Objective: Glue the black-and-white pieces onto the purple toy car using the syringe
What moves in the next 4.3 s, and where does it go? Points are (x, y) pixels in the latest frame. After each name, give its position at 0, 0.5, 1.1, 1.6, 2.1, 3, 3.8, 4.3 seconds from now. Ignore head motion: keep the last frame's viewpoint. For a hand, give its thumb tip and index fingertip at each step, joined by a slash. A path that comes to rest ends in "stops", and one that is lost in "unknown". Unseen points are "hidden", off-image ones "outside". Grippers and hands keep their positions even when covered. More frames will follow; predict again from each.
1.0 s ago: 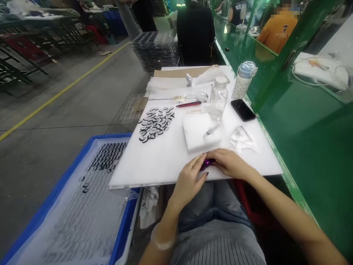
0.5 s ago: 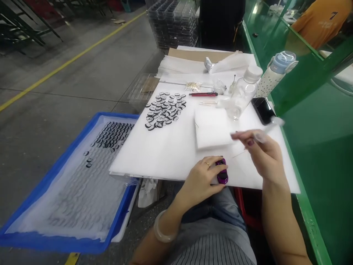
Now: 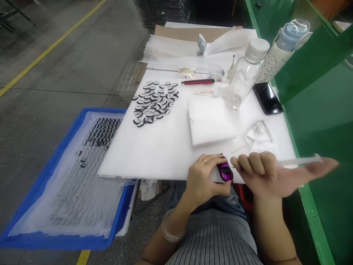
clear glue syringe: (281, 163) (268, 158) (270, 160) (274, 177) (277, 182) hidden (245, 119) (245, 119)
thin wooden toothpick: (239, 149) (239, 149) (239, 149) (239, 149) (239, 149) hidden (236, 181) hidden
right hand: (314, 158)/(273, 179) (312, 151)/(263, 173) (317, 153)/(262, 174) (316, 180)/(260, 184) (327, 190)/(262, 189) unknown

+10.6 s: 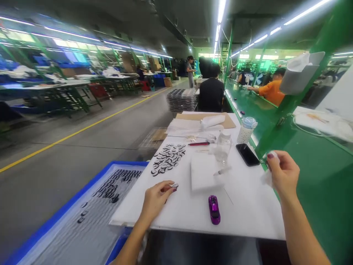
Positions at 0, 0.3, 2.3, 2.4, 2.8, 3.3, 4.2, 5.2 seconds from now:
white wiping tissue: (269, 171) hidden (268, 134) (257, 132) (254, 145) (258, 193) (210, 207) (226, 216)
clear plastic bottle with white cap: (223, 146) (223, 146) (249, 144) (243, 146) (233, 149) stops
small black-and-white piece: (174, 185) (185, 195) (182, 198) (182, 198) (185, 201) (184, 197) (203, 209) (212, 208)
left hand: (173, 187)/(175, 186) (183, 196)/(185, 196) (199, 264)/(202, 255) (194, 246)/(197, 240) (183, 204)/(189, 202) (186, 203)/(188, 198) (204, 211)/(209, 210) (213, 216)/(214, 210)
right hand: (266, 155)/(267, 157) (228, 136)/(229, 131) (256, 138)/(263, 129) (251, 139)/(258, 130) (265, 130)/(265, 136) (269, 184)/(271, 193) (217, 214)/(210, 209) (222, 214)/(221, 211)

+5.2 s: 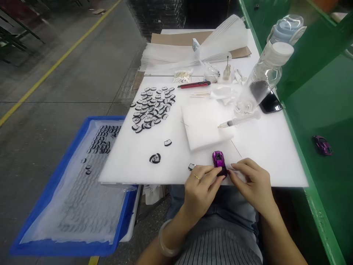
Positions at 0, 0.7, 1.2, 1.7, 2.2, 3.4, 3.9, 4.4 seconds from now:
purple toy car: (220, 163) (219, 162) (219, 164) (221, 166) (219, 166) outside stops
purple toy car: (323, 145) (323, 145) (323, 145) (323, 145) (323, 145) (273, 163) (217, 169) (219, 174)
clear glue syringe: (237, 121) (237, 121) (237, 121) (237, 121) (237, 121) (237, 121) (234, 122) (305, 166)
white wiping tissue: (238, 175) (235, 172) (236, 167) (278, 148) stops
left hand: (220, 173)/(222, 168) (215, 168)/(220, 160) (219, 174)/(222, 157) (218, 165)/(222, 158) (216, 163)/(222, 157) (208, 176)/(214, 162) (215, 177)/(223, 168) (225, 194)/(231, 167)
right hand: (231, 170)/(230, 168) (228, 168)/(231, 174) (236, 171)/(232, 168) (255, 156)/(262, 147) (228, 169)/(231, 159) (273, 171)/(270, 160) (227, 133)/(225, 124) (278, 167)/(270, 170)

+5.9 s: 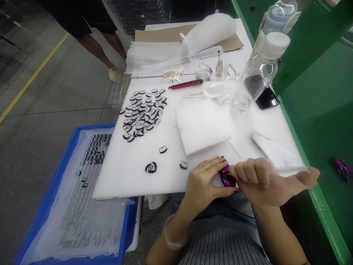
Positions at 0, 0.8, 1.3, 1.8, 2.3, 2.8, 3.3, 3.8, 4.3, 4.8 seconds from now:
purple toy car: (227, 175) (229, 175) (228, 174) (227, 176) (227, 171) (227, 173) (226, 173) (224, 170) (223, 167) (223, 167)
clear glue syringe: (281, 170) (294, 196) (294, 140) (228, 130) stops
white wiping tissue: (276, 152) (276, 152) (276, 152) (276, 152) (276, 152) (276, 152) (276, 152) (276, 152) (276, 152) (315, 154)
thin wooden toothpick: (234, 149) (234, 149) (234, 149) (231, 144) (246, 169) (240, 178) (233, 149) (232, 153) stops
left hand: (239, 190)/(230, 163) (240, 188)/(230, 164) (238, 191)/(230, 166) (236, 192)/(229, 167) (231, 186)/(229, 166) (231, 185)/(229, 166) (228, 184)/(228, 167) (215, 180)/(219, 164) (183, 170)/(187, 161) (186, 169)/(187, 161)
right hand: (314, 170)/(268, 186) outside/(273, 201) (279, 134)/(245, 156) (235, 147)/(234, 150) (250, 170)/(250, 179) (247, 179)/(248, 182) (242, 151)/(239, 151) (264, 138)/(260, 138) (266, 137)/(260, 140) (278, 137)/(278, 151)

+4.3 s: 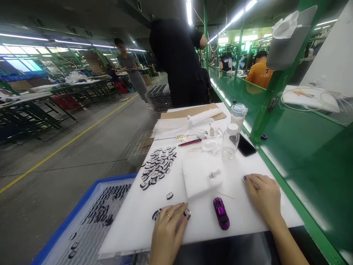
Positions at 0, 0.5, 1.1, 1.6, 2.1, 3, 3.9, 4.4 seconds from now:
white wiping tissue: (245, 180) (254, 185) (285, 191) (276, 192) (237, 204) (210, 212) (213, 215) (236, 215)
small black-and-white piece: (187, 212) (186, 212) (188, 211) (198, 211) (209, 210) (205, 213) (209, 211) (222, 217)
left hand: (185, 215)/(188, 206) (187, 214)/(189, 207) (188, 213)/(190, 209) (197, 218)/(198, 210) (205, 208)/(209, 205) (207, 210)/(210, 207) (207, 209)/(212, 206) (221, 219)/(222, 211)
right hand: (248, 178)/(246, 181) (254, 177)/(260, 189) (308, 181)/(297, 187) (270, 183)/(272, 190) (238, 207)/(233, 206) (216, 216)/(211, 216) (220, 219)/(214, 218) (232, 212)/(230, 211)

